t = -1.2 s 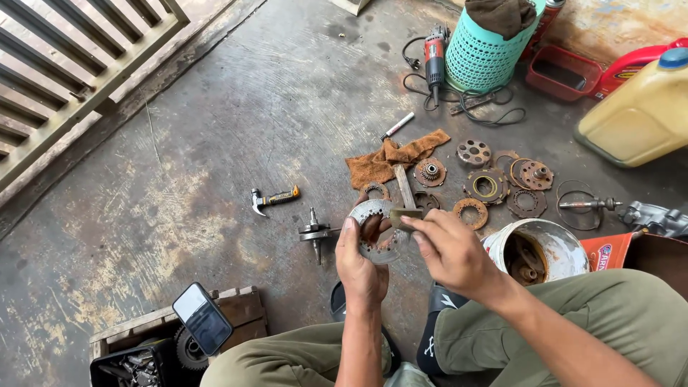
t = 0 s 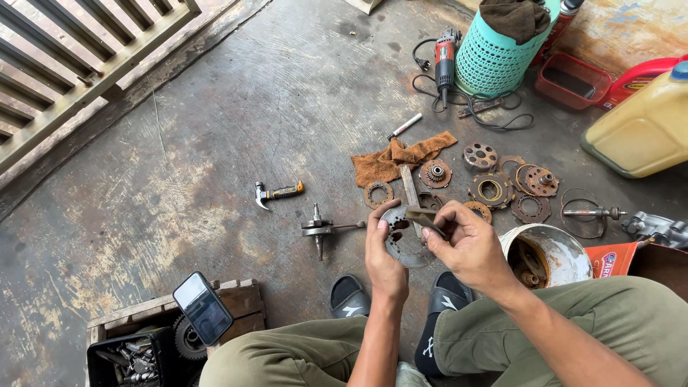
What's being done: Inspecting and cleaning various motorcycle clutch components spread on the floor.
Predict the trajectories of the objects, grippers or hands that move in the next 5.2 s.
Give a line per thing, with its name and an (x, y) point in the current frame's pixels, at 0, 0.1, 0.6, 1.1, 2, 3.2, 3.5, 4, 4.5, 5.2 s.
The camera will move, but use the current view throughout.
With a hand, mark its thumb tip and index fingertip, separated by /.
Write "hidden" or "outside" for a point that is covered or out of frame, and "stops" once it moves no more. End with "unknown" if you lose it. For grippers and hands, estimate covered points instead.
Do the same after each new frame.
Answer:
grey toothed clutch plate: (410, 235) (411, 235) (392, 235) (382, 234) (381, 234) (376, 240) (373, 237) (372, 238) stops
folded piece of sandpaper: (425, 220) (429, 219) (446, 227) (422, 221) (418, 233) hidden hidden hidden hidden hidden
left hand: (391, 226)/(403, 199) (395, 230)/(403, 200) (363, 226)/(381, 199) (347, 226)/(375, 197) (341, 216)/(381, 188) (342, 228)/(372, 200) (341, 228)/(366, 197) (342, 234)/(361, 202) (339, 237)/(358, 204) (333, 240)/(354, 203)
right hand: (424, 240)/(434, 239) (427, 237)/(439, 234) (441, 228)/(432, 222) (419, 240)/(408, 233) (422, 243)/(413, 242) (411, 259)/(397, 252) (411, 269)/(390, 261) (409, 263)/(392, 253) (404, 263)/(390, 251) (390, 267)/(375, 267)

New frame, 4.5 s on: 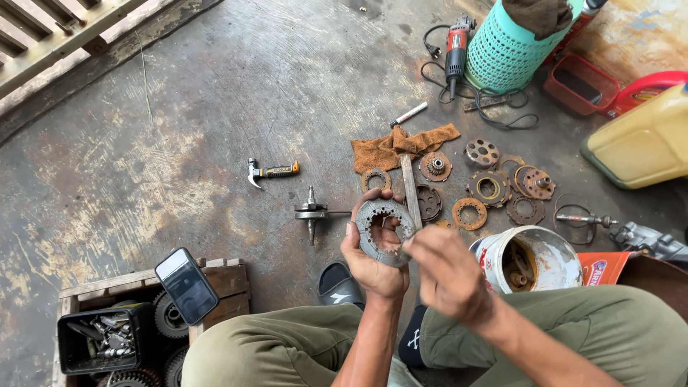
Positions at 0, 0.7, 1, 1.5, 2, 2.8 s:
right hand: (419, 258)/(407, 244) (406, 261)/(391, 260) (420, 240)/(408, 235) (416, 261)/(401, 247) (425, 268)/(407, 257) (396, 262)/(398, 248)

